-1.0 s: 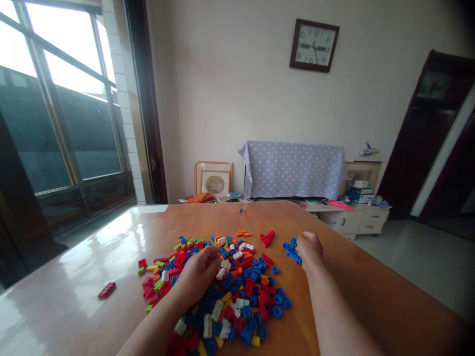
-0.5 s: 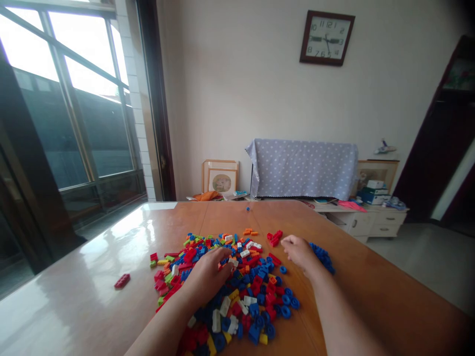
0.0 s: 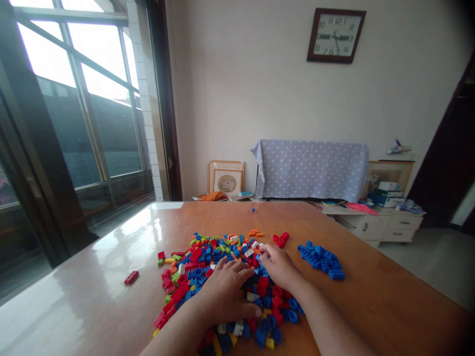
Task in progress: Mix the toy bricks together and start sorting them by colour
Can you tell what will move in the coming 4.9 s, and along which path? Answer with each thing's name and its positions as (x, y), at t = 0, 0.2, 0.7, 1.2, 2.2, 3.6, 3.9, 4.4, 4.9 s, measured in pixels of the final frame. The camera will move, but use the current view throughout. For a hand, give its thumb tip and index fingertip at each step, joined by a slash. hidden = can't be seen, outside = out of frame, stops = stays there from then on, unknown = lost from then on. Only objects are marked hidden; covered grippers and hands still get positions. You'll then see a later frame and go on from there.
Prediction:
left hand: (262, 322)/(260, 275) (253, 296)/(254, 276) (236, 269)/(240, 269) (233, 266)/(240, 262) (227, 268)/(239, 263) (235, 265)/(239, 264) stops
right hand: (263, 256)/(258, 250) (258, 255)/(254, 248) (257, 258)/(257, 258) (256, 276)/(251, 269) (258, 251)/(254, 250) (285, 252)/(285, 251) (287, 247)/(285, 246) (284, 246)/(284, 242) (279, 245)/(279, 240)

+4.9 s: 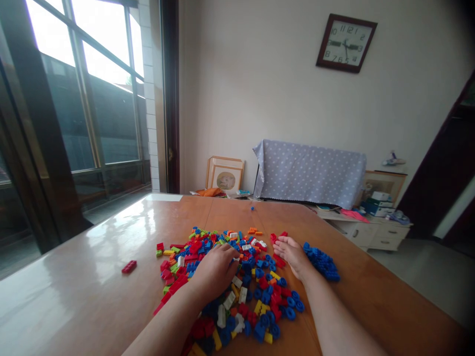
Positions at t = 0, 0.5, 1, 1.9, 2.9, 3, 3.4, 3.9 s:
left hand: (238, 261)/(241, 263) (238, 262)/(241, 263) (238, 262)/(241, 262) (238, 271)/(241, 267) (226, 255)/(235, 254) (226, 255)/(235, 253) (224, 253)/(231, 251) (226, 253)/(230, 253)
right hand: (278, 244)/(278, 239) (277, 244)/(274, 238) (283, 250)/(284, 251) (268, 259)/(266, 258) (261, 262)/(255, 261) (262, 261)/(255, 260) (266, 259)/(260, 259) (271, 265)/(268, 266)

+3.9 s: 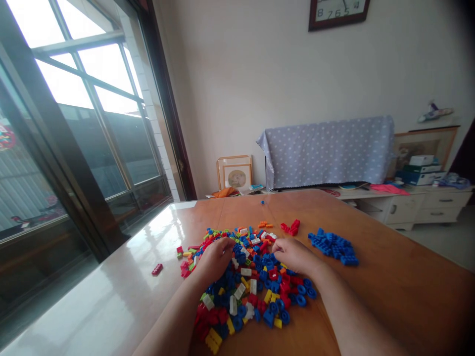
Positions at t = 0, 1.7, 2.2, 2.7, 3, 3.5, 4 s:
blue toy brick: hidden (286, 234) (315, 232) hidden hidden hidden hidden
left hand: (231, 250)/(236, 249) (239, 254)/(244, 254) (238, 253)/(242, 254) (234, 251)/(239, 252) (232, 254)/(237, 252) (231, 262)/(238, 256) (232, 257)/(237, 254)
right hand: (278, 255)/(276, 257) (288, 235)/(286, 233) (322, 231)/(323, 224) (311, 226)/(308, 221) (269, 245)/(266, 243) (253, 265)/(248, 253) (258, 256)/(258, 257)

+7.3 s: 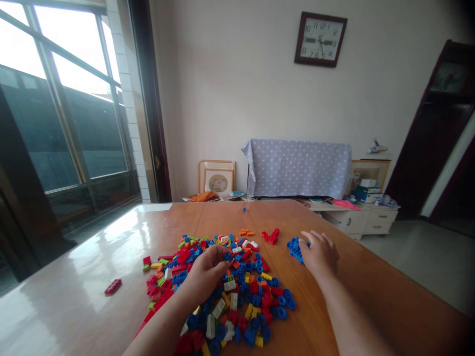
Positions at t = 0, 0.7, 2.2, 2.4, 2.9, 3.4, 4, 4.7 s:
left hand: (231, 262)/(230, 256) (238, 281)/(240, 271) (213, 250)/(212, 244) (210, 250)/(210, 245) (213, 258)/(214, 255) (216, 258)/(218, 256) (213, 255)/(214, 254) (214, 263)/(211, 255)
right hand: (302, 241)/(302, 235) (247, 274)/(244, 266) unknown

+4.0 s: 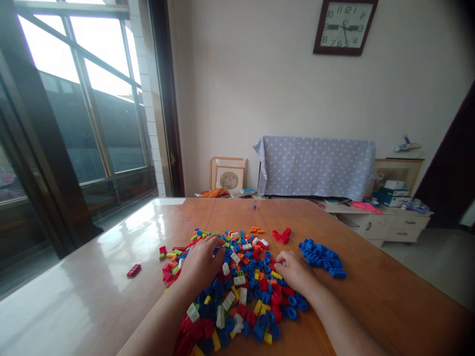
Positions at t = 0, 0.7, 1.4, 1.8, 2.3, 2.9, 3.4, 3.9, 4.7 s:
red toy brick: hidden hidden hidden hidden hidden hidden (210, 235) (233, 255) (278, 233)
left hand: (224, 249)/(225, 248) (225, 256)/(222, 249) (232, 257)/(235, 253) (190, 254)/(192, 255) (205, 253)/(208, 248) (206, 252)/(207, 252) (209, 237)/(209, 232) (236, 249)/(233, 256) (229, 259)/(229, 251)
right hand: (279, 265)/(280, 267) (271, 260)/(269, 263) (269, 262)/(267, 265) (269, 262)/(268, 265) (270, 260)/(268, 267) (268, 263)/(267, 268) (268, 261)/(267, 268) (263, 261)/(259, 245) (278, 235)/(282, 243)

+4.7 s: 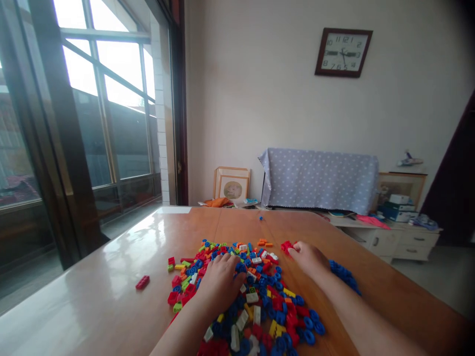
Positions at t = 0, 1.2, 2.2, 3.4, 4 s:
red toy brick: hidden hidden (219, 255) (290, 244) hidden
left hand: (243, 273)/(242, 265) (217, 260)/(215, 256) (219, 261)/(224, 251) (245, 289)/(245, 270) (245, 289)/(245, 270)
right hand: (290, 249)/(294, 257) (270, 249)/(269, 252) (262, 263)/(260, 266) (291, 244)/(293, 249) (286, 240)/(291, 236)

